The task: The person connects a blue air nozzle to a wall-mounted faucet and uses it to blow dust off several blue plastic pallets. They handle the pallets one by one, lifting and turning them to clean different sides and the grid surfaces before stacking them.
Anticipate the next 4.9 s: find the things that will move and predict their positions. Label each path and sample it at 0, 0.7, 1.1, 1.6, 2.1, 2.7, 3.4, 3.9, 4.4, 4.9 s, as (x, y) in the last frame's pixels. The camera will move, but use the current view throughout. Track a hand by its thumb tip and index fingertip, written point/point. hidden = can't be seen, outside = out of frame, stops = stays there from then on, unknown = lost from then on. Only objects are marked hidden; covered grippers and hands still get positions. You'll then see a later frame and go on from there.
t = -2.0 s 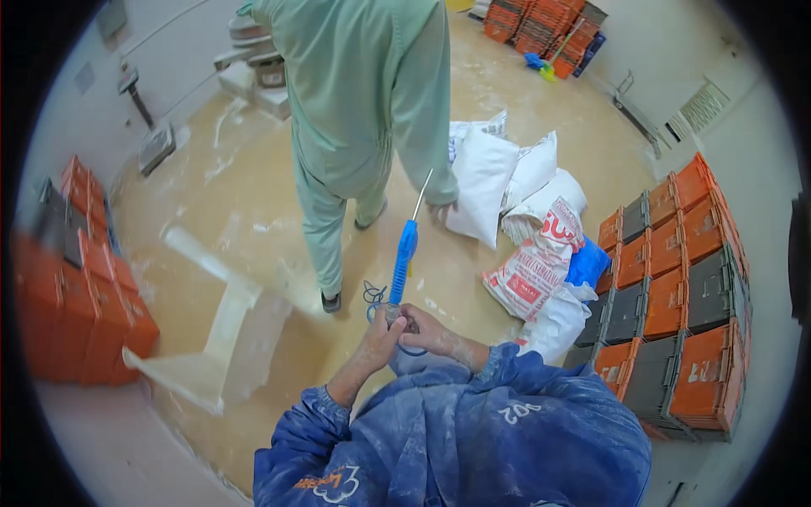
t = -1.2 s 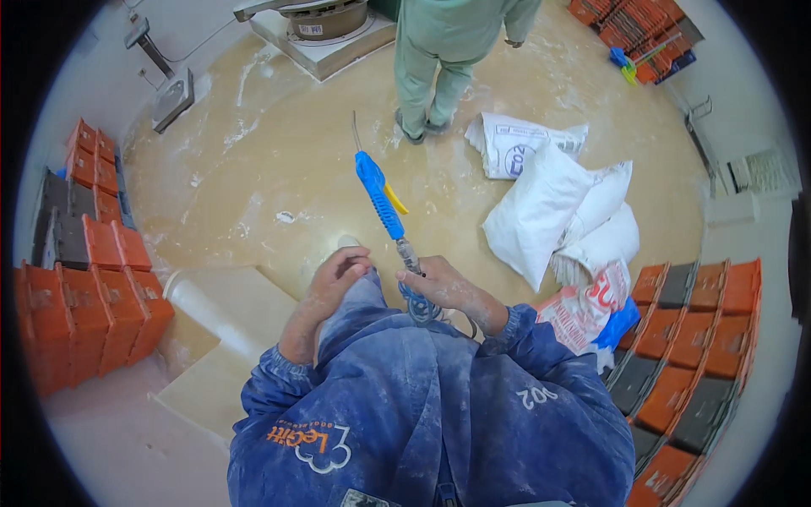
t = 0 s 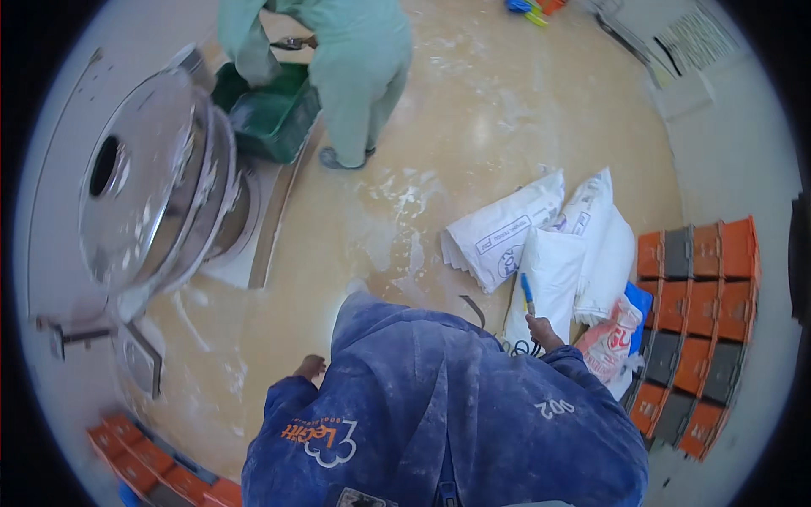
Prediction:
blue air blow gun: (526, 289) (537, 187) (538, 142) (581, 114) (607, 98) (625, 70) (636, 43) (646, 40) (655, 26) (660, 28)
blue coiled air hose: (517, 349) (542, 323) (539, 178) hidden hidden hidden (641, 50) (647, 42) (653, 29) (662, 31)
left hand: (324, 361)/(326, 364) (443, 125)/(442, 129) (424, 101)/(423, 103) (525, 45)/(522, 47) (530, 37)/(529, 36) (606, 32)/(603, 33) (584, 22)/(582, 23) (616, 14)/(614, 15) (610, 15)/(609, 15) (654, 26)/(653, 28)
right hand: (525, 319)/(526, 328) (487, 258)/(488, 273) (540, 153)/(540, 164) (573, 137)/(573, 144) (606, 100)/(605, 102) (629, 73)/(627, 75) (638, 46)/(639, 47) (648, 42)/(648, 42) (656, 29)/(656, 30) (662, 30)/(661, 31)

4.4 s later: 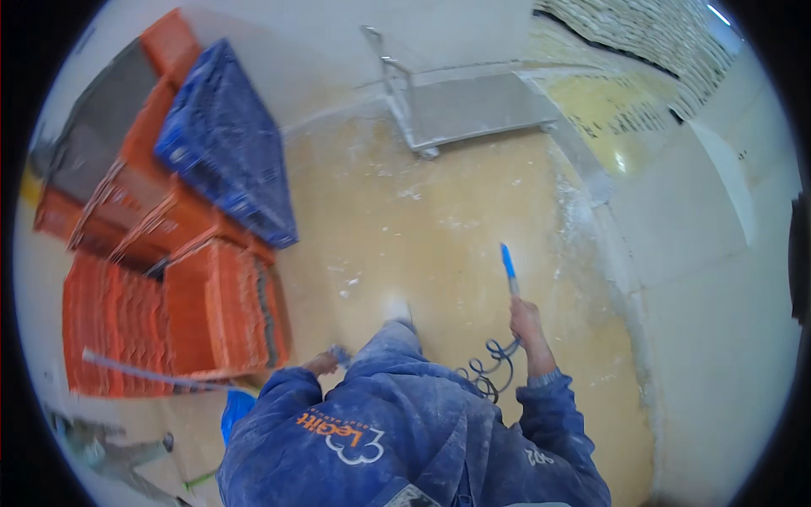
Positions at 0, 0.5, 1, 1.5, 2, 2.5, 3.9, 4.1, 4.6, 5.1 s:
blue air blow gun: (508, 262) (535, 164) (589, 59) (618, 51) (659, 80) (686, 103) (703, 125) (704, 126) stops
blue coiled air hose: (488, 370) (551, 212) (598, 106) (612, 55) (646, 77) (674, 96) (697, 117) stops
left hand: (340, 362)/(338, 365) (509, 178)/(509, 194) (589, 75)/(587, 76) (616, 56)/(620, 62) (652, 80)/(652, 83) (684, 100)/(680, 101) (708, 127)/(705, 129) (709, 129)/(706, 130) (709, 135)/(706, 137) (711, 137)/(708, 138)
right hand: (516, 294)/(515, 313) (547, 177)/(546, 194) (598, 99)/(599, 109) (623, 50)/(622, 48) (656, 77)/(656, 79) (699, 118)/(698, 120) (709, 128)/(706, 129) (709, 128)/(708, 130) (711, 130)/(712, 134) (712, 131)/(715, 136)

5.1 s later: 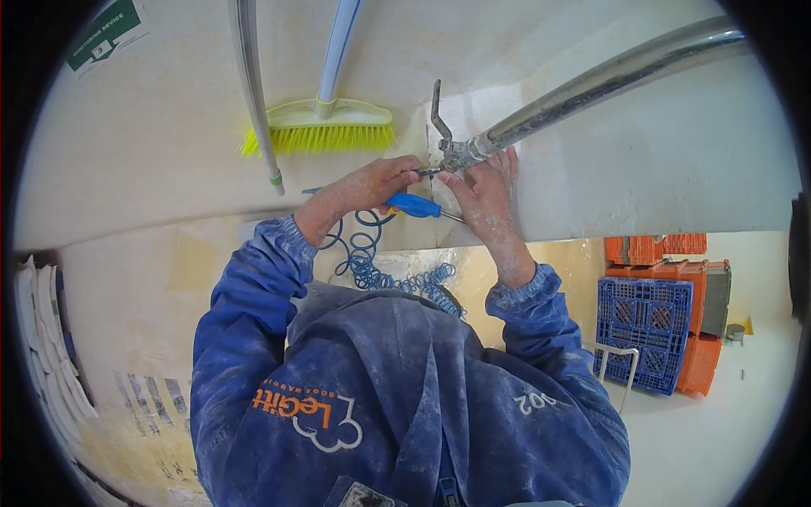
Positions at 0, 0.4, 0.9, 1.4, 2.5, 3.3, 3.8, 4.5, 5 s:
blue air blow gun: (414, 205) (422, 206) (433, 215) (437, 209) (441, 220) (426, 219) (424, 221) (422, 218) (425, 210)
blue coiled air hose: (374, 266) (371, 266) (380, 260) (392, 262) (400, 276) (386, 275) (385, 272) (377, 273) (384, 274)
left hand: (416, 175)/(414, 182) (432, 177)/(422, 179) (442, 182)/(430, 173) (436, 173)/(436, 165) (440, 177)/(441, 168) (429, 183)/(426, 174) (431, 186)/(426, 177) (432, 188)/(423, 177) (434, 183)/(428, 172)

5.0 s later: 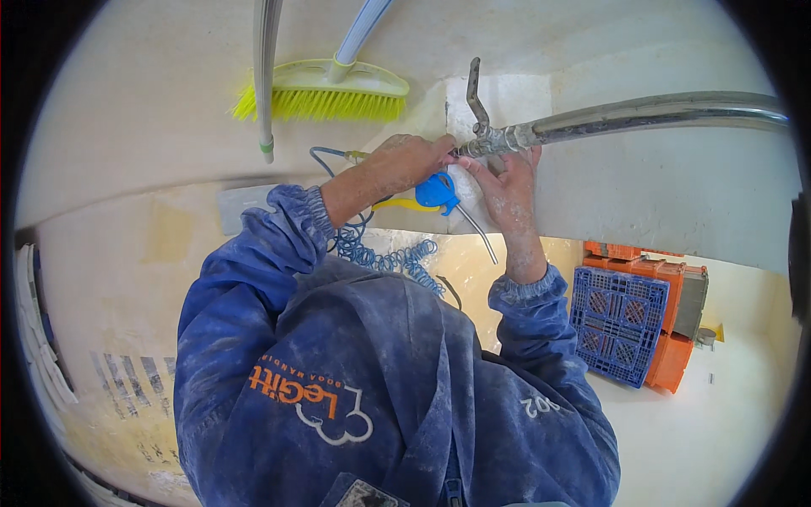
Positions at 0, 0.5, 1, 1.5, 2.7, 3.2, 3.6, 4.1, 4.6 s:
blue air blow gun: (436, 193) (444, 198) (444, 195) (448, 197) (222, 349) (212, 405) (201, 439) (172, 467) (141, 490)
blue coiled air hose: (387, 257) (385, 260) (391, 265) (393, 263) (335, 302) (339, 339) (323, 379) (216, 472) (144, 489)
left hand: (449, 166)/(443, 153) (453, 167)/(450, 151) (455, 165)/(452, 149) (457, 165)/(455, 150) (199, 337)/(220, 349) (189, 413)/(216, 408) (187, 451)/(198, 437) (196, 489)/(196, 483) (192, 503)/(195, 496)
right hand: (464, 164)/(477, 146) (466, 165)/(476, 149) (467, 162)/(476, 143) (465, 164)/(477, 144) (467, 85)/(469, 76) (392, 119)/(388, 102) (236, 454)/(191, 438) (185, 474)/(184, 466) (150, 497)/(150, 492)

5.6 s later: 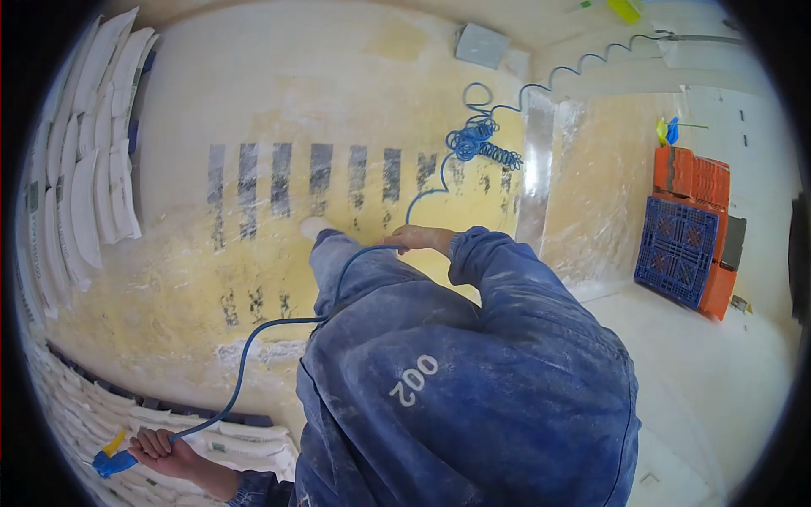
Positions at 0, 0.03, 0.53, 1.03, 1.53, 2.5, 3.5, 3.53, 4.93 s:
blue air blow gun: (114, 463) (114, 461) (106, 301) (49, 355) hidden hidden (125, 499) (112, 475) (83, 422)
blue coiled air hose: (471, 142) (467, 140) (298, 150) (139, 234) (125, 333) (152, 385) (135, 309) (172, 297) (70, 403)
left hand: (130, 444)/(143, 447) (127, 443)/(139, 446) (123, 344)/(132, 340) (63, 369)/(68, 376) unknown
right hand: (382, 246)/(394, 246) (372, 246)/(385, 247) (144, 412)/(154, 385) (126, 337)/(129, 322) (140, 246)/(153, 230) (137, 336)/(153, 334) (132, 72)/(131, 96) (115, 148)/(120, 164) (75, 428)/(78, 420)

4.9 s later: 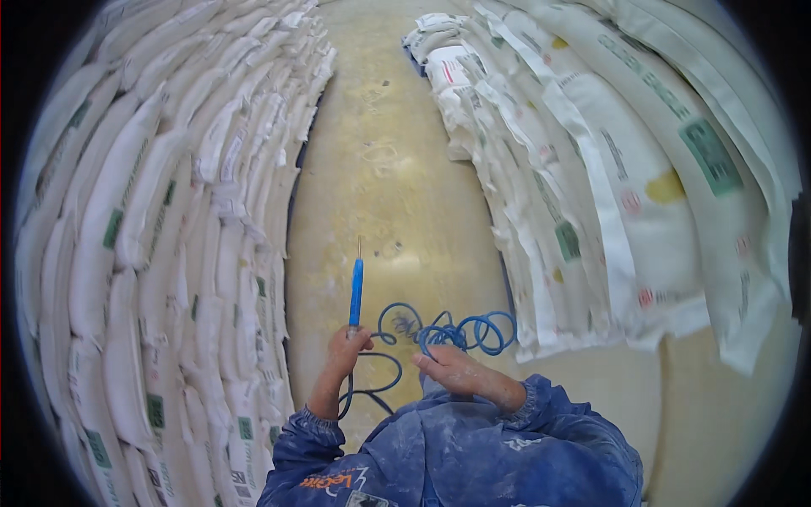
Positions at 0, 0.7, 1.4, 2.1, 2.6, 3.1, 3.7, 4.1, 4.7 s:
blue air blow gun: (356, 289) (348, 128) (425, 84) (397, 28) (399, 15) outside (401, 17) (368, 0) outside
blue coiled air hose: (444, 335) (338, 180) (371, 91) (366, 43) (370, 21) (379, 11) (377, 10) outside outside
left hand: (366, 332)/(367, 337) (343, 159)/(341, 168) (364, 88)/(357, 91) (358, 42)/(355, 47) (366, 17)/(362, 21) (366, 7)/(365, 11) outside/(364, 1) outside outside
right hand: (417, 358)/(429, 369) (337, 138)/(348, 137) (422, 81)/(418, 85) (394, 28)/(392, 31) (396, 14)/(394, 16) outside/(411, 1) (399, 18)/(397, 18) (367, 1)/(368, 2) outside

